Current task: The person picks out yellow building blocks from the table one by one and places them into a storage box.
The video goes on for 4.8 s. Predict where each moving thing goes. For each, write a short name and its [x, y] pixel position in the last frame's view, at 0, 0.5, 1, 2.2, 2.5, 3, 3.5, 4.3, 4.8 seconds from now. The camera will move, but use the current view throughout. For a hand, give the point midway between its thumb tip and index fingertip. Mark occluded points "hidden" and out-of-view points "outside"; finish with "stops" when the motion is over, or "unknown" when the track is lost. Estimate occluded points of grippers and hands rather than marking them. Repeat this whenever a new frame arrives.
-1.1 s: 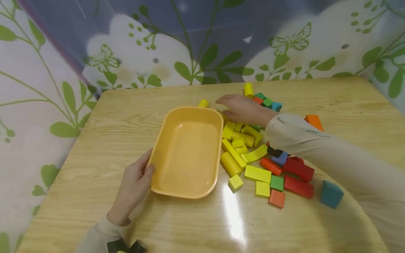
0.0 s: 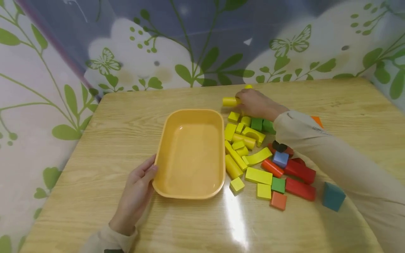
slim yellow cylinder block: [232, 102] [218, 118] [194, 174] [201, 190] stops
yellow cylinder block: [244, 141] [244, 141] [244, 141] [244, 141] [243, 140] [244, 136] [216, 145] [187, 176] [184, 176]
right hand: [235, 107] [220, 123] [202, 172] [241, 139] [245, 139] [245, 136] [220, 145] [201, 168] [254, 132]

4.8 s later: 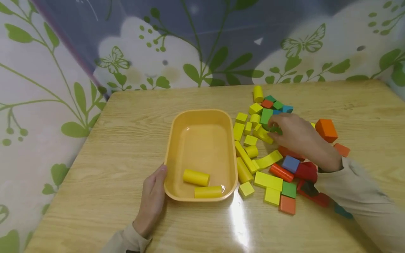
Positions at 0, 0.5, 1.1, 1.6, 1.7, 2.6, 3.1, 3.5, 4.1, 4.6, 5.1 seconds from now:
yellow arch block: [263, 134] [264, 132] [230, 133] [218, 171] stops
flat yellow rectangular block: [268, 181] [268, 181] [268, 181] [268, 181] [268, 181] [268, 181] [265, 180] [270, 182] [270, 175] [267, 166] [232, 163]
right hand: [263, 133] [268, 135] [236, 139] [227, 154] [227, 155] [266, 180] [259, 189] [260, 188] [262, 178] [263, 166] [236, 157]

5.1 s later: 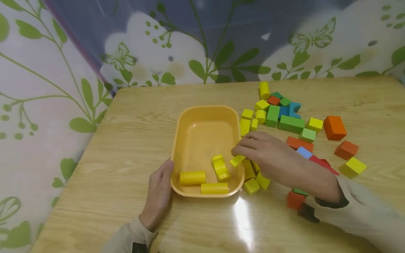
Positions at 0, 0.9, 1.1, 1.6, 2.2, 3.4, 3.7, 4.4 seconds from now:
flat yellow rectangular block: [239, 160] [234, 172] [234, 174] [231, 169] stops
thick yellow cylinder block: [265, 90] [265, 90] [265, 90] [265, 90] [258, 89] [216, 154] [208, 169] [211, 173]
right hand: [242, 154] [234, 166] [234, 166] [247, 105] [252, 98] [214, 162] [203, 171] [245, 135]

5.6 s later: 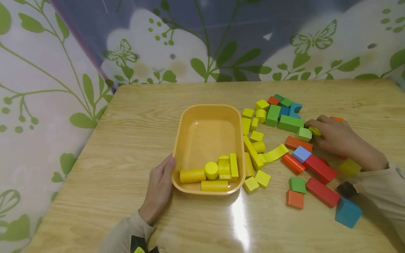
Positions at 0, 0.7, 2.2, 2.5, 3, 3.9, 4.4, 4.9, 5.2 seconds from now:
yellow cube block: [315, 131] [239, 137] [218, 147] stops
yellow cube block: [349, 167] [349, 167] [348, 167] [347, 167] [338, 164] [328, 158] [248, 125] [227, 150] [228, 150]
right hand: [304, 131] [234, 140] [335, 169] [332, 169] [323, 165] [314, 156] [244, 132] [224, 146] [221, 153]

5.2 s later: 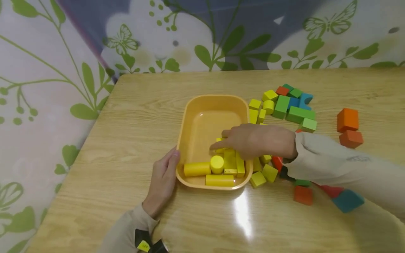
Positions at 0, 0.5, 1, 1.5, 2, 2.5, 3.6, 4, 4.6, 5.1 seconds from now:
thick yellow cylinder block: [257, 164] [257, 164] [257, 164] [259, 167] [247, 131] [218, 140] [213, 155] [211, 155] [188, 164] [190, 160]
right hand: [226, 147] [229, 149] [254, 152] [250, 167] [240, 136] [215, 141] [218, 152] [214, 150] [212, 156] [208, 158]

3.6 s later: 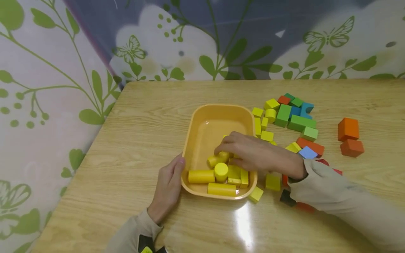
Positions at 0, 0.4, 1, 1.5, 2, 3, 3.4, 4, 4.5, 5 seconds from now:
yellow cube block: [226, 138] [226, 138] [226, 138] [226, 138] [226, 138] hidden hidden [222, 162] stops
thick yellow cylinder block: [217, 160] [214, 160] [192, 168] [194, 165] [192, 170] [198, 162] stops
right hand: [221, 157] [217, 156] [216, 161] [211, 163] [213, 166] [213, 145] [204, 159] [214, 164] [243, 116] [252, 125]

